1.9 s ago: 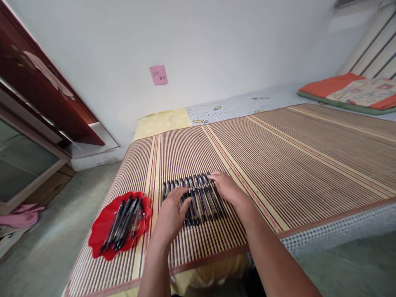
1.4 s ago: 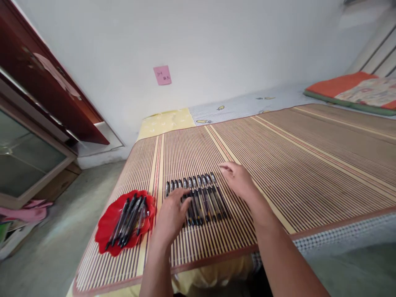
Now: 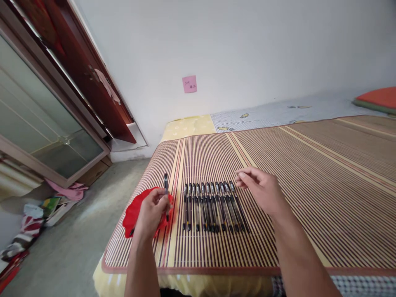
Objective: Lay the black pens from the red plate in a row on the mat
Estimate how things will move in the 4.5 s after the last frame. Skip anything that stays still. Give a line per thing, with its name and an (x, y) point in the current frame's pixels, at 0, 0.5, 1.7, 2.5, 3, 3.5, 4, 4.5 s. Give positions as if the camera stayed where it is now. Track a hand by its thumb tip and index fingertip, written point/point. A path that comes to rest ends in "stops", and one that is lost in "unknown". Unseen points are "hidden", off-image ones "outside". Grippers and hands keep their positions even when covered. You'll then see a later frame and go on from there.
black gel pen: (167, 196) (217, 195) (203, 197) (209, 198) (211, 198) (214, 197) (218, 202) (222, 203)
black and clear pen cap: (166, 181) (221, 180) (241, 184) (237, 186) (237, 186) hidden hidden hidden
left hand: (168, 195)/(168, 197) (221, 197)/(215, 196) (208, 189)/(208, 194) (213, 190)/(213, 194) (214, 189)/(217, 195) (220, 194)/(217, 197) (222, 193)/(221, 205) (226, 195)/(226, 205)
right hand: (239, 174)/(234, 174) (217, 181)/(213, 180) (240, 184)/(239, 182) (241, 189)/(235, 181) (239, 187)/(236, 180) (218, 183)/(221, 186) (221, 184)/(223, 188) (226, 184)/(223, 185)

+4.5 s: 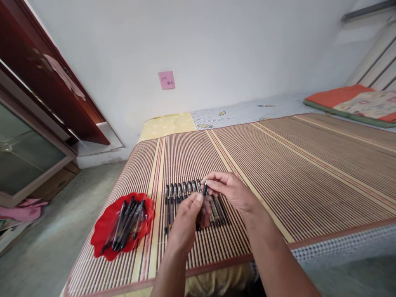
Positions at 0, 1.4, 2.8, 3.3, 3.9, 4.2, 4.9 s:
black gel pen: (202, 203) (185, 202) (200, 204) (198, 199) (234, 204) (231, 203) (226, 200)
pen refill with tip: hidden (233, 174) (207, 186) hidden hidden hidden hidden
left hand: (205, 194)/(206, 203) (191, 194)/(192, 200) (202, 194)/(201, 198) (195, 190)/(202, 203) (208, 198)/(212, 197) (210, 199)/(215, 202) (240, 227)/(242, 214)
right hand: (205, 183)/(202, 184) (241, 159)/(241, 155) (210, 170)/(205, 171) (195, 182)/(198, 189) (225, 182)/(234, 189) unknown

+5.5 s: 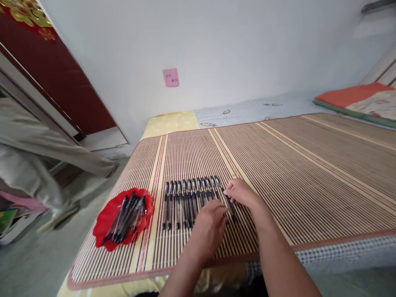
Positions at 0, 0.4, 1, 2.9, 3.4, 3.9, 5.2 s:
black gel pen: hidden hidden hidden hidden hidden (129, 207) (197, 198)
left hand: (224, 216)/(232, 211) (236, 227)/(242, 224) (235, 227)/(239, 225) (198, 201)/(202, 196) (207, 204)/(208, 211) (131, 210)/(130, 215) (202, 203)/(192, 207)
right hand: (224, 192)/(227, 193) (222, 192)/(223, 193) (223, 192)/(223, 192) (225, 192)/(224, 193) (225, 180)/(226, 184) (224, 179)/(224, 183) (199, 185)/(195, 179)

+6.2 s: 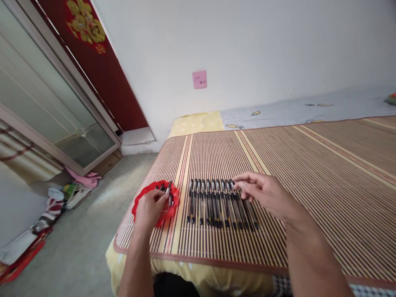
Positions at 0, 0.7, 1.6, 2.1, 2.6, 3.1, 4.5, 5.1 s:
black gel pen: hidden hidden (162, 186) (224, 193) (225, 202) (213, 200) (219, 201) (222, 200)
black and clear pen cap: hidden hidden (167, 178) (228, 180) (285, 168) (252, 183) (249, 185) hidden
left hand: (169, 194)/(170, 199) (161, 206)/(160, 207) (161, 189)/(161, 189) (228, 196)/(220, 189) (231, 202)/(226, 206) (215, 193)/(214, 197) (222, 195)/(220, 200) (228, 199)/(222, 199)
right hand: (236, 184)/(231, 182) (240, 184)/(234, 182) (245, 182)/(238, 179) (228, 180)/(224, 176) (280, 165)/(278, 169) (253, 183)/(253, 179) (251, 188)/(247, 182) (245, 177)/(241, 176)

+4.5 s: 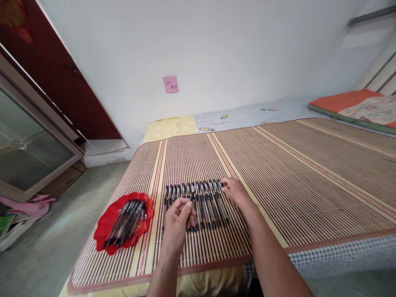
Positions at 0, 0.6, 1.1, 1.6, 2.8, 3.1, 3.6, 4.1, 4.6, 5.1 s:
black gel pen: (191, 207) (194, 205) (196, 209) (199, 208) (198, 218) (202, 212) (191, 213) (191, 216) (191, 210) (195, 208)
pen refill with tip: hidden hidden hidden hidden (201, 194) (213, 187) (205, 187) (200, 192) (195, 193) hidden
left hand: (193, 200)/(192, 206) (199, 204)/(194, 204) (196, 201)/(200, 210) (201, 203)/(198, 206) (199, 202)/(206, 211) (204, 206)/(208, 218) (202, 204)/(200, 209) (200, 203)/(200, 210) (194, 200)/(197, 204) (197, 202)/(204, 214)
right hand: (223, 187)/(219, 183) (215, 179)/(212, 178) (195, 190)/(195, 192) (198, 191)/(196, 193) (200, 191)/(196, 189) (217, 173)/(217, 169) (204, 179)/(204, 176) (202, 187)/(197, 187) (196, 182)/(193, 184) (190, 194)/(192, 196)

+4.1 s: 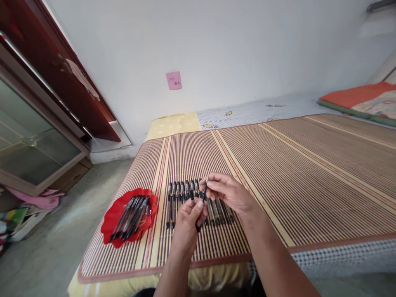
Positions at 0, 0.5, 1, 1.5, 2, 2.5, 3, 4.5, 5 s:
black gel pen: (196, 212) (196, 207) (200, 205) (236, 205) (234, 204) (234, 202) (234, 201) (235, 205) (235, 205)
left hand: (205, 199)/(204, 206) (198, 196)/(201, 200) (201, 198)/(209, 211) (192, 195)/(199, 195) (198, 198)/(203, 199) (249, 242)/(251, 221) (257, 251)/(256, 225) (209, 224)/(201, 249) (120, 215)/(120, 220)
right hand: (206, 184)/(201, 184) (201, 178)/(198, 181) (194, 190)/(196, 192) (230, 187)/(237, 192) (226, 188)/(232, 193) (230, 189)/(231, 193) (232, 182)/(224, 183) (249, 160)/(255, 176) (251, 160)/(256, 176)

